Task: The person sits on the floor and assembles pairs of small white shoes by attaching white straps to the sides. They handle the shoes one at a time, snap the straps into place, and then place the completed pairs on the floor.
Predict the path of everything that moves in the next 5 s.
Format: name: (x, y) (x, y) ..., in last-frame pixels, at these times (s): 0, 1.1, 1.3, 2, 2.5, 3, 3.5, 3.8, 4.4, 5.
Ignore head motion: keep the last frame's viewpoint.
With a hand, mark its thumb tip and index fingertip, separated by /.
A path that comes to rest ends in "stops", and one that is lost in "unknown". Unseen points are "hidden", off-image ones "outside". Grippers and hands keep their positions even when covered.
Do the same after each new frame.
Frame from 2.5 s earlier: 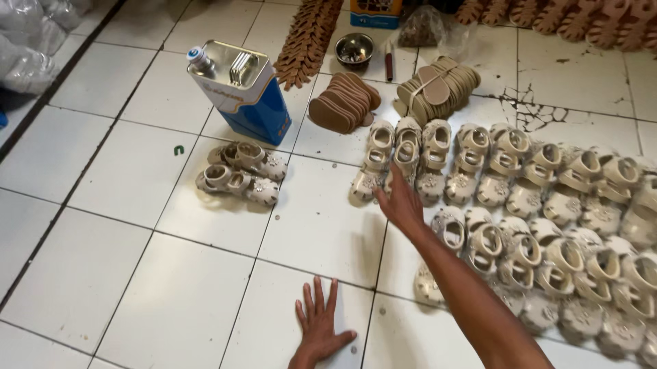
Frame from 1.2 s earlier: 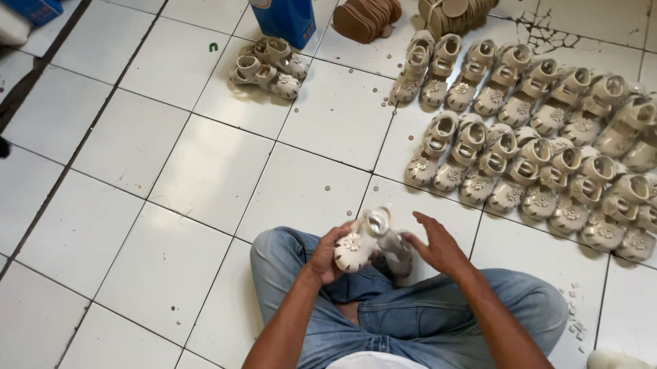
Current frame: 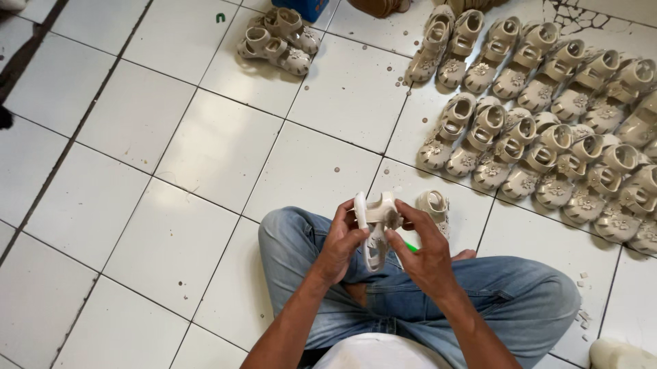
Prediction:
small cream flower sandal: (376, 225) (391, 206) (403, 208) (402, 213) (396, 211) (396, 214) (418, 227) (419, 226) (422, 251) (415, 249)
left hand: (366, 231)/(362, 200) (394, 225)/(397, 223) (382, 218)/(390, 223) (411, 226)/(417, 212) (405, 220)/(414, 210) (413, 231)/(419, 221) (390, 217)/(393, 225) (390, 221)/(376, 203) (388, 255)/(392, 254) (394, 261)/(393, 251)
right hand: (389, 235)/(398, 206) (401, 226)/(408, 214) (433, 207)/(431, 201) (428, 222)/(433, 220) (418, 224)/(425, 212) (429, 224)/(427, 217) (487, 215)/(447, 207) (451, 242)/(446, 216) (452, 248)/(436, 223) (445, 245)/(430, 226)

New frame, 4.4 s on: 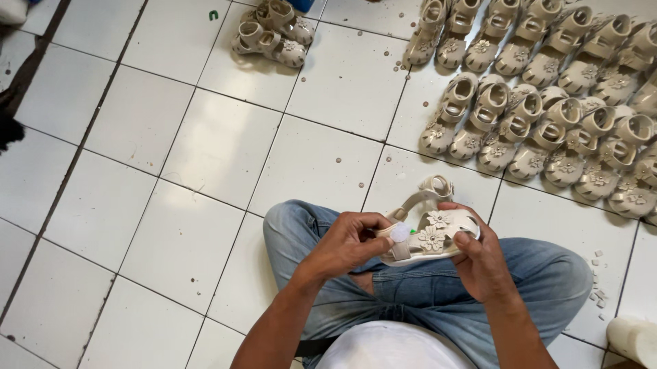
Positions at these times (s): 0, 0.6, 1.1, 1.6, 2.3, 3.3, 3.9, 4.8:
small cream flower sandal: (428, 237) (422, 235) (419, 237) (412, 233) (410, 258) (402, 258) (393, 211) (414, 227)
left hand: (391, 243)/(396, 242) (398, 249)/(397, 238) (392, 233)/(392, 240) (373, 200)/(382, 207) (412, 238)/(416, 239) (414, 248)/(415, 246) (417, 244)/(414, 228) (386, 195)/(413, 202)
right hand: (457, 233)/(441, 208) (450, 229)/(435, 211) (445, 232)/(430, 213) (438, 233)/(429, 213) (435, 227)/(428, 219) (433, 241)/(425, 233) (428, 242)/(422, 230) (476, 228)/(467, 218)

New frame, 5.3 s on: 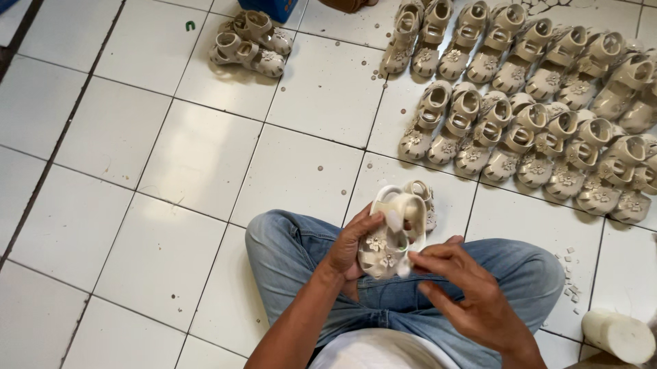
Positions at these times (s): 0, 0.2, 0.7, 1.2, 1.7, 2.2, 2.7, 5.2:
small cream flower sandal: (390, 234) (389, 241) (400, 237) (400, 238) (405, 243) (383, 240) (396, 241) (349, 190)
left hand: (377, 210)/(398, 199) (382, 216)/(397, 204) (394, 219)/(395, 200) (398, 227)/(396, 203) (402, 233)/(398, 208) (353, 205)/(400, 211) (373, 217)/(402, 211) (320, 167)/(351, 167)
right hand: (422, 291)/(414, 258) (416, 281)/(413, 266) (435, 254)/(438, 243) (432, 251)/(433, 241) (420, 248)/(420, 241) (437, 236)/(416, 212) (394, 233)/(412, 206) outside

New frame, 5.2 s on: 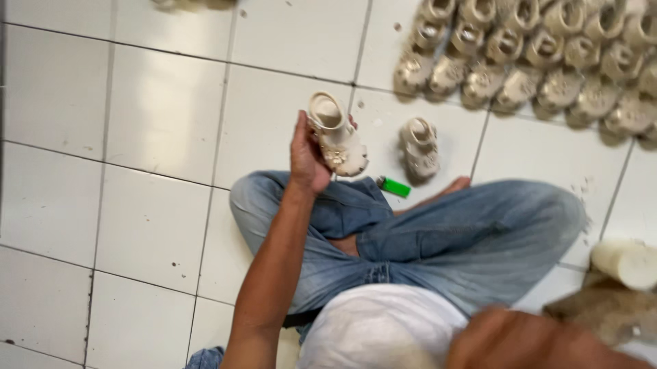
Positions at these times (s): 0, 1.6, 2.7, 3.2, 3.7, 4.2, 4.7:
small cream flower sandal: (337, 135) (312, 104) stops
small cream flower sandal: (420, 150) (407, 140) (360, 198) (345, 156) (371, 158) (383, 160) (366, 150)
left hand: (300, 110)/(338, 106) outside (338, 146)/(384, 163) (297, 129)/(341, 112) (313, 141)/(320, 123) (369, 179)/(382, 186) (345, 178)/(364, 179)
right hand: outside (407, 140)/(415, 131) (394, 178)/(388, 164) (384, 194)/(387, 173) (402, 182)/(405, 146) (421, 158)/(431, 121) (420, 177)/(414, 169)

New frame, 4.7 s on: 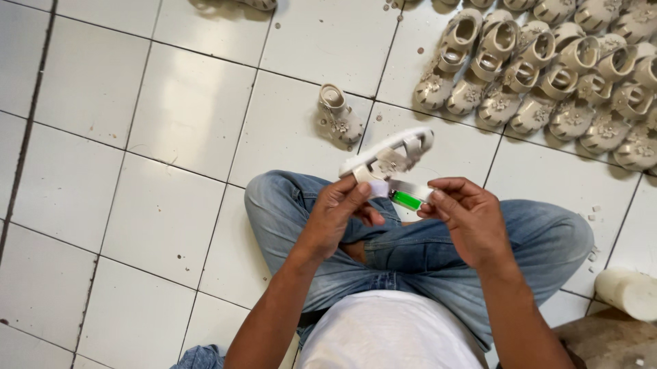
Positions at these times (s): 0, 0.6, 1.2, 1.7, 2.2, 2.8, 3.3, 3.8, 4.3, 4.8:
small cream flower sandal: (388, 161) (383, 162) (387, 167) (389, 165) (392, 159) (395, 169) (398, 169) (401, 169) (408, 186) (369, 192)
left hand: (366, 186)/(382, 188) (361, 188)/(379, 193) (365, 193)/(384, 196) (373, 191)/(394, 194) (393, 201)/(406, 194) (391, 198)/(402, 200) (391, 195)/(398, 201) (392, 192)/(398, 197) (321, 158)/(337, 150) (329, 153)/(383, 154)
right hand: (436, 192)/(429, 184) (435, 201)/(426, 186) (438, 197)/(432, 187) (442, 187)/(452, 169) (396, 191)/(399, 181) (413, 202)/(405, 185) (413, 202)/(402, 186) (412, 204)/(400, 191) (444, 181)/(417, 176) (414, 209)/(415, 183)

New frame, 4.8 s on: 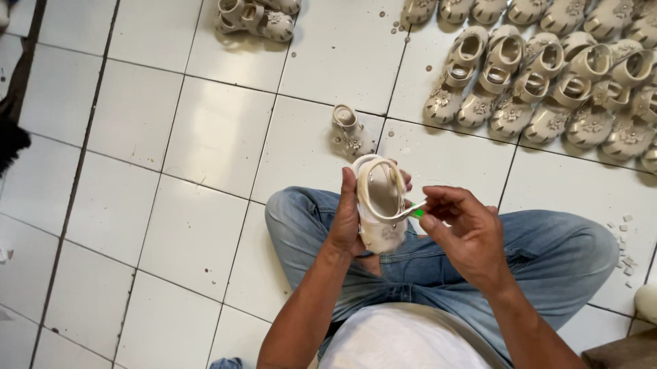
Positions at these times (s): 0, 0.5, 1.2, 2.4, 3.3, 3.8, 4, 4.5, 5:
small cream flower sandal: (350, 131) (350, 131) (350, 131) (385, 148) (397, 167) (402, 158) (408, 133) (259, 52) (236, 48)
small cream flower sandal: (381, 205) (377, 223) (398, 220) (447, 166) (432, 176) (427, 165) (441, 146) (287, 55) (267, 54)
left hand: (342, 169)/(394, 168) (337, 178)/(398, 184) (373, 190)/(401, 184) (373, 161)/(391, 127) (380, 174)/(406, 146) (386, 157)/(414, 117) (368, 146)/(364, 99) (390, 128)/(379, 109) (239, 77)/(232, 78)
right hand: (426, 221)/(427, 195) (417, 237)/(406, 225) (415, 220)/(420, 201) (447, 184)/(456, 150) (436, 195)/(431, 160) (428, 180)/(424, 156) (442, 167)/(439, 142) (297, 66)/(286, 55) (281, 76)/(277, 37)

